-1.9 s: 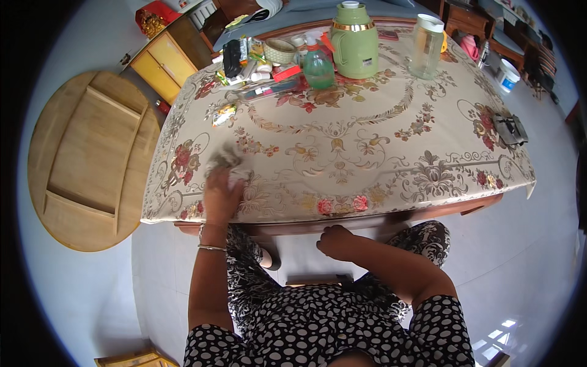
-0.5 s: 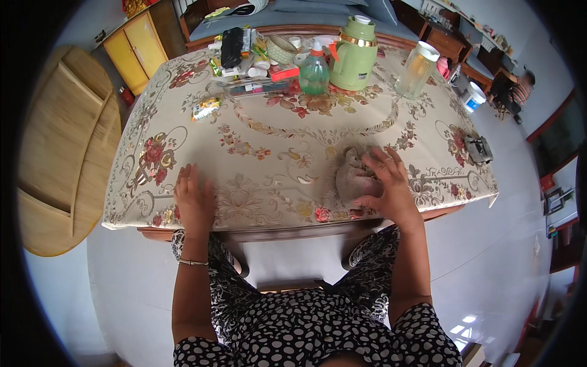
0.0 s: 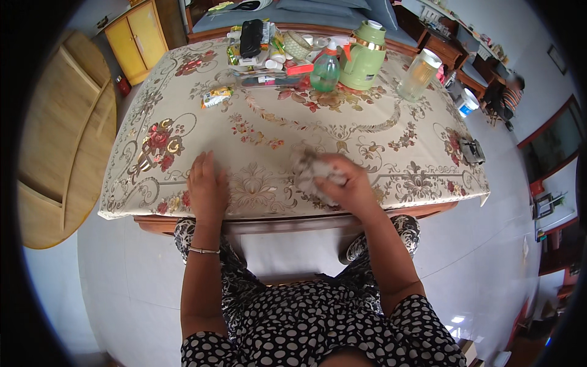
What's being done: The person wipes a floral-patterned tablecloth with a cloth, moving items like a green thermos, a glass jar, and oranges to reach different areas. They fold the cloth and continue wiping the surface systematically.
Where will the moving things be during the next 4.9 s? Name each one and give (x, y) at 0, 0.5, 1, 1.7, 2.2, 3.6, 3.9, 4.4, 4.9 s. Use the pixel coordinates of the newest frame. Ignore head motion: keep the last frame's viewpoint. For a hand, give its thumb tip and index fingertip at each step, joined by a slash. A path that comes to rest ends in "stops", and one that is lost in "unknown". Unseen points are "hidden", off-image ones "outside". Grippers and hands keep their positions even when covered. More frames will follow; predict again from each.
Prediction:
grey and pink wiping cloth: (317, 172) (335, 161) (247, 187) (400, 114) (427, 165) (447, 158) (443, 175) (273, 176) (330, 112)
left hand: (222, 172)/(210, 153) (221, 171)/(210, 154) (216, 172)/(209, 155) (208, 173)/(202, 157) (211, 172)/(204, 156) (202, 172)/(201, 157) (206, 172)/(203, 156) (208, 172)/(204, 155) (202, 173)/(199, 158)
right hand: (321, 179)/(324, 163) (335, 180)/(338, 147) (250, 218)/(243, 203) (390, 120)/(397, 112) (419, 170)/(425, 161) (435, 156)/(442, 152) (433, 174)/(440, 168) (268, 198)/(269, 186) (320, 127)/(323, 115)

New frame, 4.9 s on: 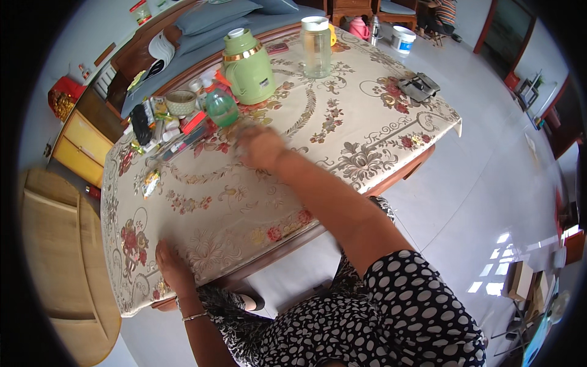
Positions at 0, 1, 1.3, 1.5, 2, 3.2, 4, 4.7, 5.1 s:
grey and pink wiping cloth: (246, 139) (356, 154) (236, 236) (287, 169) (392, 114) (386, 119) (384, 127) (384, 115) (384, 118)
right hand: (243, 160)/(242, 145) (347, 171)/(350, 166) (243, 248)/(240, 242) (292, 182)/(292, 176) (382, 121)/(387, 114) (379, 122)/(383, 117) (375, 135)/(380, 127) (378, 124)/(380, 112) (376, 123)/(381, 116)

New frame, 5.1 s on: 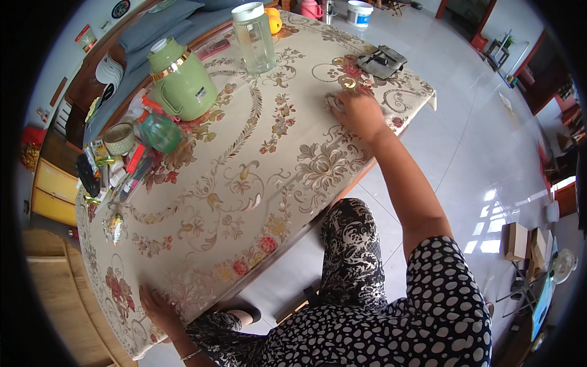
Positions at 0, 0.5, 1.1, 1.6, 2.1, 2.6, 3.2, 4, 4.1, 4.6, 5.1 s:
grey and pink wiping cloth: (345, 105) (349, 130) (324, 57) (336, 87) (323, 52) (342, 93) (327, 57) (330, 88) (331, 104) (302, 91) (307, 69)
left hand: (153, 293)/(144, 286) (153, 294)/(143, 286) (151, 304)/(142, 295) (151, 301)/(143, 293) (149, 306)/(142, 299) (153, 298)/(145, 290) (150, 303)/(142, 297) (153, 298)/(143, 291) stops
right hand: (336, 112)/(341, 102) (343, 144)/(346, 125) (321, 56)/(322, 52) (329, 91)/(333, 81) (316, 56)/(322, 53) (332, 103)/(336, 92) (319, 59)/(323, 54) (322, 97)/(327, 85) (323, 116)/(327, 102) (293, 100)/(293, 90) (300, 71)/(303, 65)

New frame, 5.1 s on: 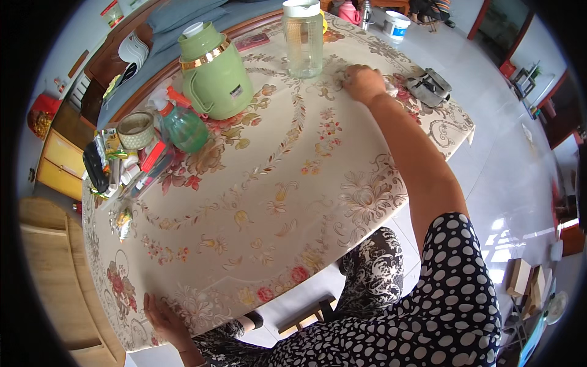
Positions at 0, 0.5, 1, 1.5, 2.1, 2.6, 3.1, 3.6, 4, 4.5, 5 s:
grey and pink wiping cloth: (352, 81) (335, 126) (347, 100) (340, 101) (348, 79) (303, 151) (297, 163) (436, 125) (341, 167) (224, 261) (426, 126)
right hand: (346, 83)/(348, 76) (333, 135)/(331, 119) (336, 105)/(340, 93) (332, 112)/(333, 99) (338, 85)/(343, 76) (297, 169)/(292, 158) (298, 182)/(285, 174) (423, 119)/(424, 111) (326, 182)/(331, 166) (230, 273)/(224, 269) (415, 126)/(416, 115)

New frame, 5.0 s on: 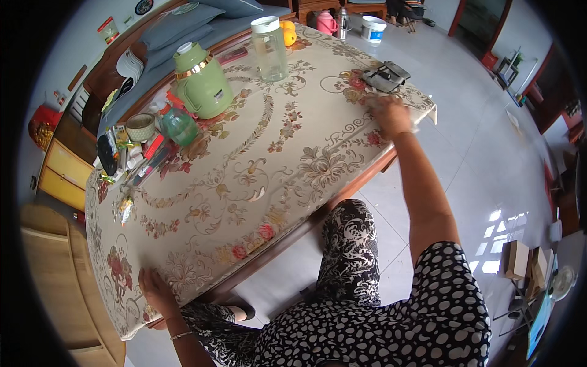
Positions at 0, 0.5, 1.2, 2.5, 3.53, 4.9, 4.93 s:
grey and pink wiping cloth: (383, 110) (298, 140) (356, 133) (357, 117) (308, 87) (316, 88) (316, 87)
right hand: (373, 111)/(373, 102) (288, 154)/(293, 146) (348, 148)/(347, 131) (357, 122)/(354, 118) (306, 92)/(306, 86) (315, 94)/(312, 89) (316, 90)/(314, 85)

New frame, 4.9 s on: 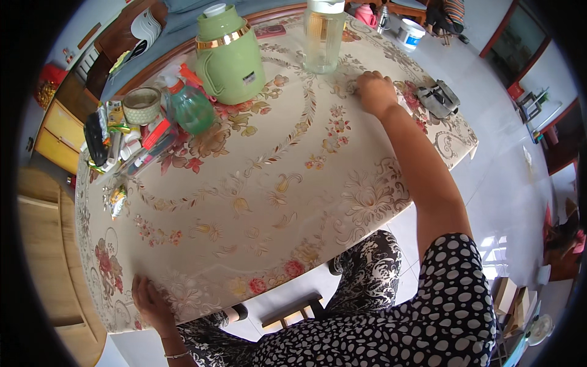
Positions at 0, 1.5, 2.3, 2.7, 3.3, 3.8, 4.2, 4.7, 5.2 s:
grey and pink wiping cloth: (362, 89) (344, 135) (350, 155) (364, 117) (348, 93) (288, 175) (253, 145) (333, 95) (275, 153)
left hand: (147, 286)/(144, 279) (145, 282)/(139, 274) (270, 199)/(278, 154) (367, 128)/(358, 106) (357, 97)/(340, 86) (286, 189)/(271, 170) (234, 108)/(226, 108) (339, 20)/(313, 38) (218, 167)/(207, 154)
right hand: (363, 93)/(360, 87) (337, 146)/(327, 137) (293, 302)/(293, 299) (300, 308)/(299, 299) (297, 286)/(294, 283) (292, 278)/(289, 276) (284, 280)/(282, 277) (284, 276)/(279, 272) (288, 283)/(286, 280)

